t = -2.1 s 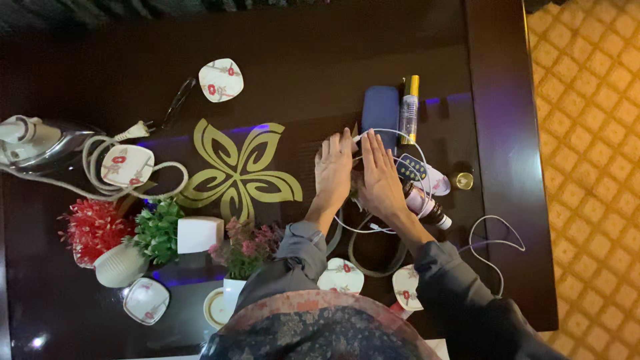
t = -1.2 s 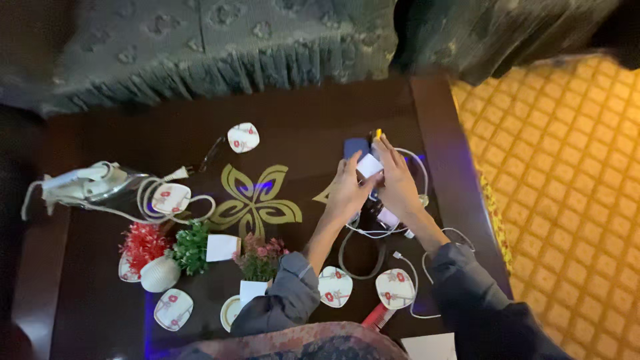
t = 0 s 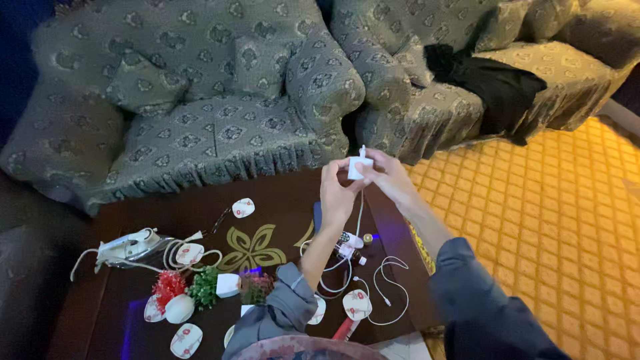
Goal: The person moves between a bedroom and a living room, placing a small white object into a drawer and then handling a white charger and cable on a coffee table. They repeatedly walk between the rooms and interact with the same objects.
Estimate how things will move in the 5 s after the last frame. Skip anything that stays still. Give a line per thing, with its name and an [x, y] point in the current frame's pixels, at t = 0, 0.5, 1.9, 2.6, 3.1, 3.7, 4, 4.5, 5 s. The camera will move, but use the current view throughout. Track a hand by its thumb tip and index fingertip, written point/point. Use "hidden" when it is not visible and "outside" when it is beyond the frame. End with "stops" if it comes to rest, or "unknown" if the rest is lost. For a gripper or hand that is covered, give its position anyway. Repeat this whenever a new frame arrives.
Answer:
white charger with cable: [360, 168] [361, 155] [370, 147] [368, 164] [359, 173] [357, 168] [359, 162] [374, 149] [382, 155]
left hand: [367, 180]/[349, 163] [374, 170]/[359, 161] [365, 180]/[361, 175] [361, 160]/[363, 154] [356, 160]/[352, 152] [346, 152]/[345, 152] [349, 160]/[350, 163] [369, 176]/[364, 174] [374, 174]/[369, 171]
right hand: [360, 166]/[361, 153] [360, 153]/[361, 139] [371, 147]/[382, 133] [372, 163]/[371, 150] [368, 176]/[363, 160] [364, 175]/[365, 158] [366, 170]/[371, 153] [376, 158]/[385, 141] [386, 165]/[392, 148]

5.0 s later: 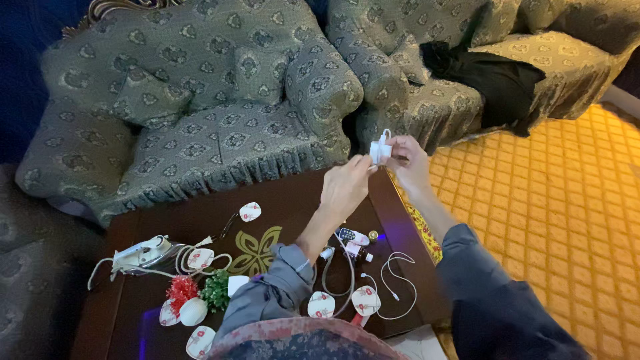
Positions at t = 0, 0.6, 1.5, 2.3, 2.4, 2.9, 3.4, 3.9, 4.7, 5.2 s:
white charger with cable: [380, 152] [361, 171] [353, 163] [361, 150] [362, 152] [369, 148] [370, 156] [353, 175] [350, 170] [350, 162]
left hand: [372, 170]/[367, 168] [352, 147]/[349, 148] [343, 153]/[349, 153] [358, 169]/[355, 169] [355, 172]/[352, 174] [351, 182]/[353, 175] [350, 182]/[357, 167] [350, 158]/[349, 154] [342, 151]/[349, 149] [345, 166]/[351, 164]
right hand: [385, 162]/[389, 145] [368, 177]/[367, 160] [363, 170]/[365, 153] [366, 158]/[373, 142] [365, 160]/[373, 144] [371, 155]/[381, 142] [375, 167]/[378, 150] [358, 182]/[360, 166] [358, 178]/[362, 163] [356, 168]/[362, 152]

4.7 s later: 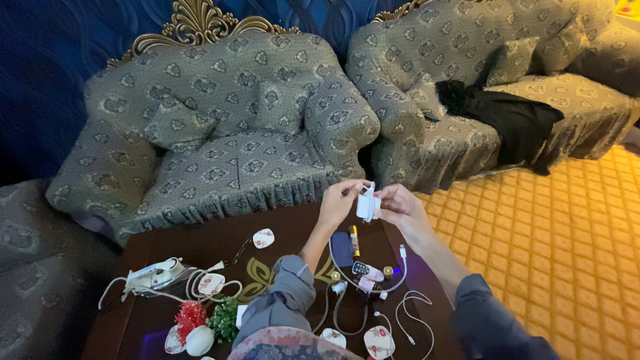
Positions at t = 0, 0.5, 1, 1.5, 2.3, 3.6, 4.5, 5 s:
white charger with cable: [367, 205] [367, 196] [378, 193] [384, 191] [378, 207] [369, 207] [371, 191] [383, 188]
left hand: [360, 185]/[367, 184] [362, 200]/[368, 198] [373, 211]/[372, 212] [369, 223]/[367, 219] [365, 200]/[369, 193] [361, 188]/[364, 182] [362, 195]/[367, 191] [374, 209]/[373, 209]
right hand: [376, 213]/[380, 198] [374, 203]/[380, 188] [383, 201]/[390, 186] [385, 198]/[394, 185] [382, 213]/[383, 196] [379, 213]/[381, 198] [379, 199]/[383, 186] [389, 196]/[395, 185]

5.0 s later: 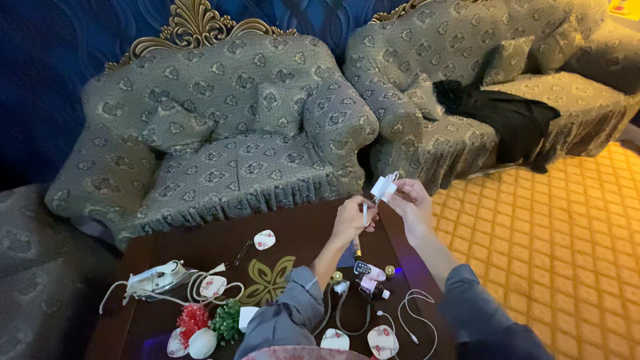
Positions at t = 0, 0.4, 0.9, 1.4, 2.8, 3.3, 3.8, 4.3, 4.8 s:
white charger with cable: [384, 188] [389, 190] [385, 193] [381, 196] [376, 206] [375, 198] [382, 200] stops
left hand: [375, 209]/[374, 209] [378, 213]/[381, 212] [374, 201]/[372, 202] [374, 199]/[368, 194] [375, 204]/[376, 183] [374, 206]/[374, 181] [377, 208]/[383, 185] [373, 214]/[371, 181] [369, 213]/[373, 183]
right hand: [390, 196]/[396, 185] [396, 197]/[402, 186] [394, 199]/[394, 186] [388, 198]/[386, 188] [379, 214]/[379, 200] [382, 208]/[382, 196] [389, 194]/[390, 183] [381, 199]/[379, 192] [377, 208]/[377, 190]

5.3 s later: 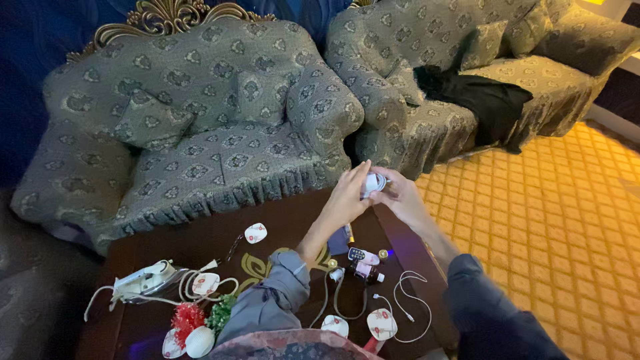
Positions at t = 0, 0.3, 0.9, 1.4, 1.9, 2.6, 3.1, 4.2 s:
white charger with cable: [374, 184] [378, 186] [409, 203] [520, 227] outside outside outside outside
left hand: [376, 199]/[367, 161] [370, 198]/[371, 168] [394, 210]/[410, 184] [501, 230]/[518, 196] outside outside outside outside
right hand: [372, 195]/[373, 170] [374, 198]/[375, 172] [413, 211]/[416, 167] [512, 236]/[542, 191] outside outside outside outside

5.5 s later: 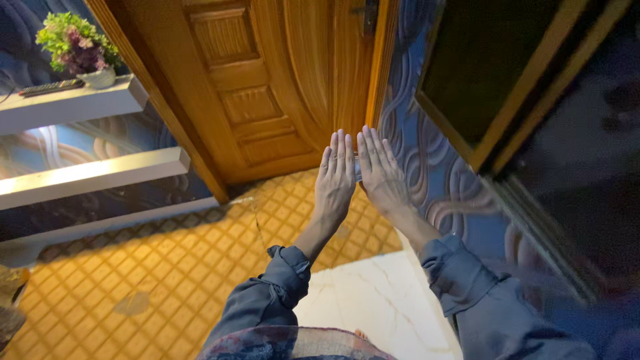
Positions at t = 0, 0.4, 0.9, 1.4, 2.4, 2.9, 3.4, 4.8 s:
white charger with cable: [357, 169] [349, 108] [332, 65] [331, 47] [332, 18] [329, 19] [325, 8] outside
wooden panelled door: [275, 65] [275, 65] [275, 65] [275, 65] [275, 65] [274, 58] [268, 50] [243, 35]
left hand: [345, 169]/[346, 137] [341, 108]/[338, 82] [327, 64]/[323, 42] [326, 49]/[323, 28] [327, 20]/[323, 2] [326, 21]/[324, 4] [321, 10]/outside outside
right hand: [363, 167]/[362, 133] [351, 108]/[351, 77] [335, 64]/[333, 37] [334, 47]/[332, 20] [337, 20]/outside [332, 25]/outside [330, 13]/outside outside

